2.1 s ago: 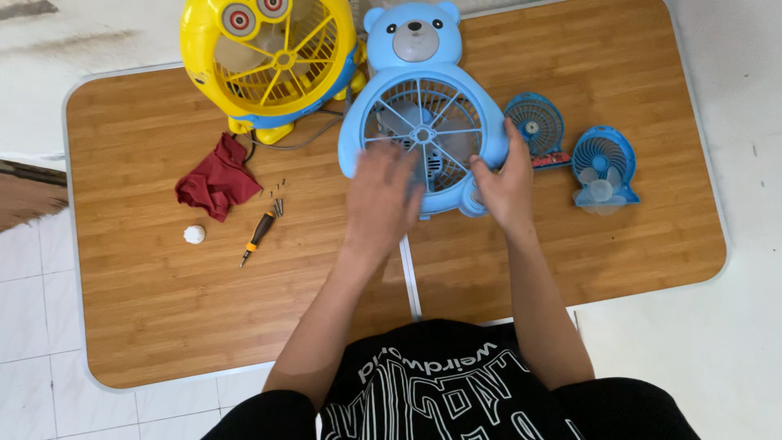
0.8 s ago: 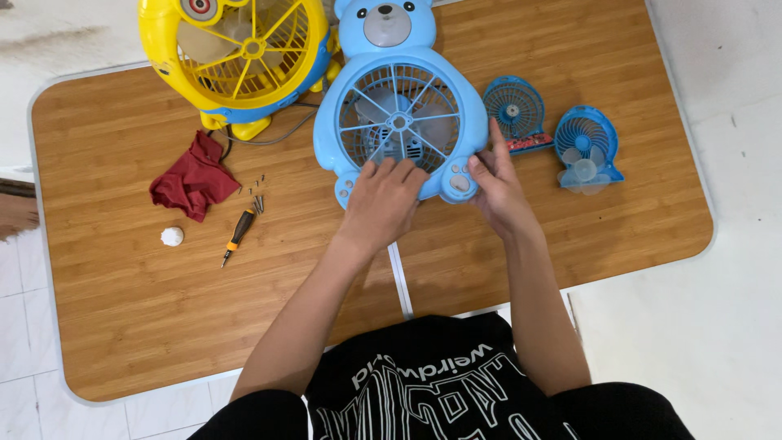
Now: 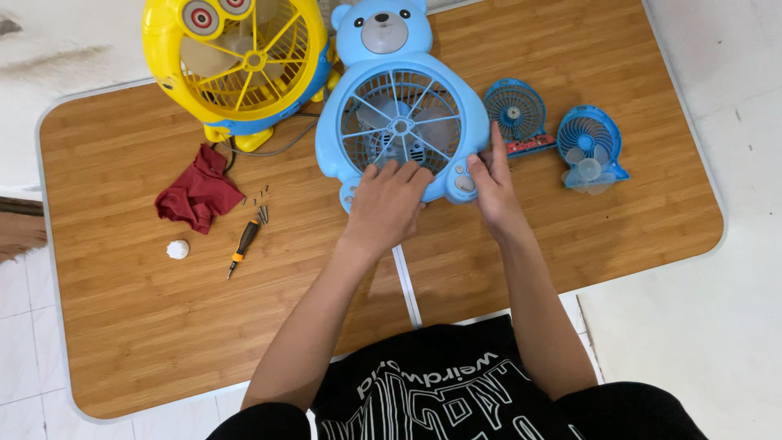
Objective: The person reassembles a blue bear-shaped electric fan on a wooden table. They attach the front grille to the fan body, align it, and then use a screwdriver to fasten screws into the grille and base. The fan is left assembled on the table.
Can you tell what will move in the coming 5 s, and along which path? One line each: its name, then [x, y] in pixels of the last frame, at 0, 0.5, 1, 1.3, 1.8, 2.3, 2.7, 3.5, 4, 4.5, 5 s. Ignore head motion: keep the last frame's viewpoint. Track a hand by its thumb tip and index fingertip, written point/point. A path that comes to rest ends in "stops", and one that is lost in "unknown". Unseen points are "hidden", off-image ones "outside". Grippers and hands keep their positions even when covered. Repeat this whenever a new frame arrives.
blue bear-shaped fan: [400, 115] [400, 113] [400, 112] [399, 112] [407, 113] [404, 107] [405, 109] [406, 115] [403, 105] [420, 66] [419, 82]
left hand: [418, 205]/[425, 184] [424, 196]/[419, 173] [369, 174]/[321, 148] [368, 172]/[311, 133] [350, 135]/[320, 106] [351, 129]/[324, 97] [350, 107]/[328, 80] [351, 101]/[348, 69] [344, 105]/[313, 71] [355, 112]/[336, 73] [353, 131]/[341, 96]
right hand: [473, 158]/[494, 126] [462, 147]/[496, 119] [462, 151]/[495, 118] [463, 150]/[495, 105] [469, 145]/[483, 97] [459, 90]/[480, 73] [461, 80]/[470, 90] [465, 97]/[460, 71] [471, 122]/[469, 94] [487, 106]/[503, 64] [483, 121]/[498, 83]

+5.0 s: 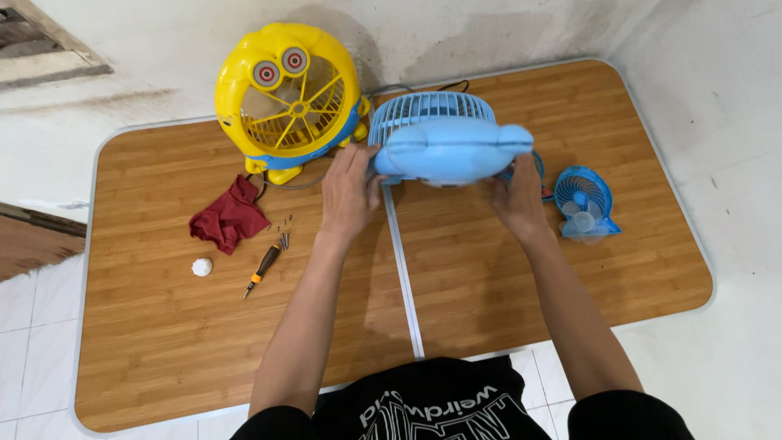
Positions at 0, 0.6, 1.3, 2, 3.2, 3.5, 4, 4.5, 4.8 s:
blue bear-shaped fan: [440, 141] [432, 146] [420, 157] [396, 180] [398, 197] [400, 198] stops
left hand: [382, 175]/[376, 146] [369, 172]/[367, 142] [368, 165]/[356, 158] [312, 209]/[310, 217] [357, 226]/[312, 202] [351, 216]/[313, 186] [354, 216]/[316, 184] [364, 222]/[318, 199] [360, 221]/[317, 196]
right hand: [492, 176]/[507, 146] [483, 187]/[493, 152] [476, 198]/[476, 180] [474, 153]/[473, 142] [461, 182]/[472, 182] [461, 184]/[483, 177] [462, 174]/[487, 176] [404, 197]/[413, 171] [389, 218]/[397, 181]

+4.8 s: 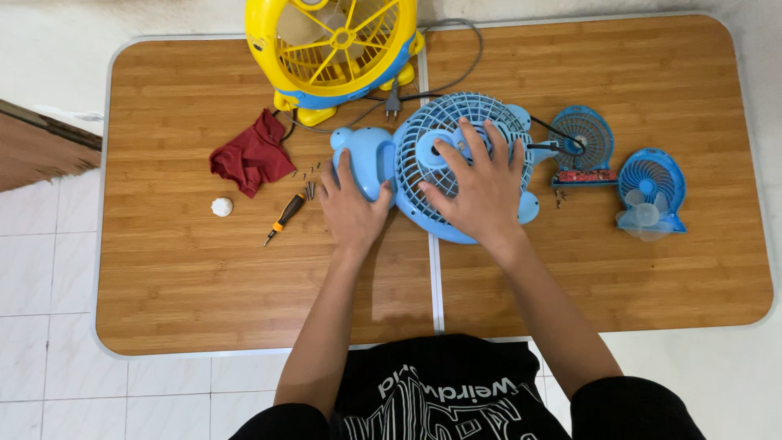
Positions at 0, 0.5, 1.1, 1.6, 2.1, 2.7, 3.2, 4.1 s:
black and orange screwdriver: [287, 216] [287, 216] [288, 211] [280, 210] [280, 208] [283, 211] [277, 218] [308, 205]
small metal screw: hidden hidden hidden hidden [290, 177] [302, 168] [339, 204] [332, 208]
left hand: [388, 184]/[342, 149] [387, 185]/[344, 151] [293, 218]/[279, 200] [285, 217]/[270, 204] [283, 216]/[267, 203] [286, 219]/[271, 205] [283, 222]/[268, 210] [320, 210]/[298, 192]
right hand: [423, 188]/[439, 146] [429, 182]/[443, 142] [324, 198]/[315, 183] [302, 185]/[300, 182] [304, 179]/[296, 178] [307, 168]/[304, 163] [342, 209]/[337, 196] [340, 215]/[335, 207]

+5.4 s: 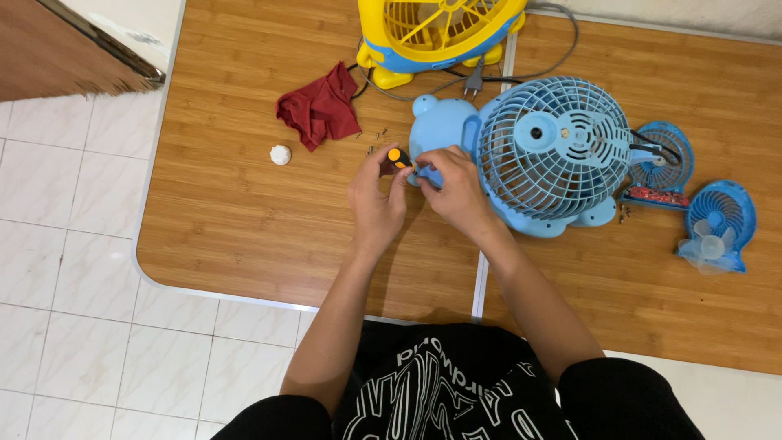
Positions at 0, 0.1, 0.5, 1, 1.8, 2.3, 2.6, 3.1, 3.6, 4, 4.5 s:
black and orange screwdriver: [397, 160] [398, 160] [398, 158] [419, 154] [422, 148] [422, 152] [423, 147] [422, 147] [421, 150] [416, 149] [423, 150]
left hand: [408, 168]/[394, 145] [408, 167]/[395, 145] [407, 166]/[396, 142] [417, 165]/[421, 141] [428, 153]/[416, 136] [429, 161]/[430, 136] [432, 163]/[415, 129] [427, 156]/[420, 137] [437, 167]/[425, 132] [432, 154]/[413, 140] [431, 171]/[427, 138]
right hand: [418, 180]/[418, 160] [418, 180]/[418, 160] [420, 181]/[420, 162] [432, 148]/[415, 135] [412, 152]/[434, 139] [431, 151]/[413, 141] [426, 146]/[420, 137] [423, 154]/[425, 138] [421, 152]/[426, 143] [413, 153]/[416, 140] [419, 155]/[434, 144]

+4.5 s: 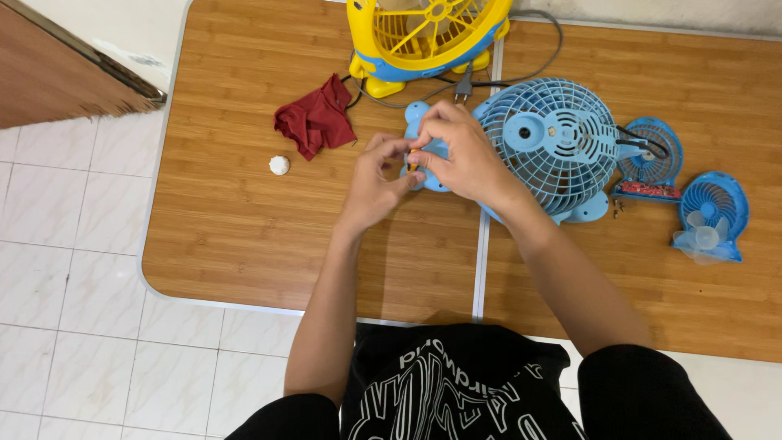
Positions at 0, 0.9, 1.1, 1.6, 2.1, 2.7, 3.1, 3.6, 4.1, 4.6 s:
black and orange screwdriver: [413, 158] [414, 156] [416, 154] [411, 158] [414, 156] [409, 158] [410, 157] [345, 158] [344, 168] [343, 173]
left hand: [423, 177]/[417, 145] [419, 175]/[408, 143] [419, 165]/[407, 144] [419, 170]/[416, 142] [418, 165]/[408, 146] [418, 176]/[411, 142] [417, 169]/[409, 150] [336, 154]/[332, 137] [332, 164]/[322, 149] [329, 165]/[322, 146]
right hand: [409, 162]/[424, 151] [411, 159]/[419, 148] [405, 161]/[427, 148] [416, 157]/[407, 149] [404, 162]/[426, 150] [411, 160]/[412, 150] [402, 164]/[417, 150] [400, 161]/[402, 153] [392, 155]/[381, 145] [386, 139]/[381, 139]

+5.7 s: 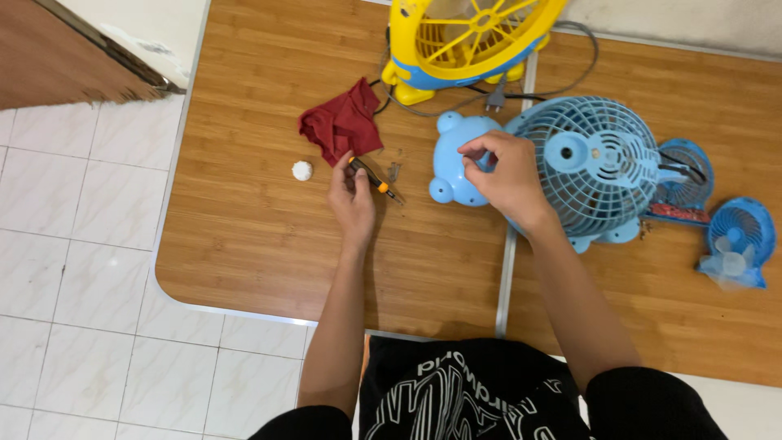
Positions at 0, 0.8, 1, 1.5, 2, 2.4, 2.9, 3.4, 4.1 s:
black and orange screwdriver: [373, 178] [437, 178] [435, 189] [386, 128] [430, 103] [431, 102] [453, 96] [455, 100] [457, 108]
small metal screw: [461, 153] [475, 176] [479, 190] [463, 134] [446, 135] [446, 135] hidden hidden hidden
left hand: [361, 169]/[354, 152] [434, 163]/[433, 142] [432, 174]/[431, 153] [382, 125]/[371, 99] [428, 107]/[417, 76] [431, 108]/[422, 77] [447, 107]/[459, 69] [450, 111]/[463, 74] [452, 119]/[468, 87]
right hand: [464, 159]/[463, 150] [476, 179]/[477, 176] [480, 192]/[480, 191] [465, 143]/[468, 127] [447, 140]/[458, 115] [444, 138]/[457, 115] [447, 130]/[456, 106] [447, 133]/[455, 112] [466, 125]/[463, 99]

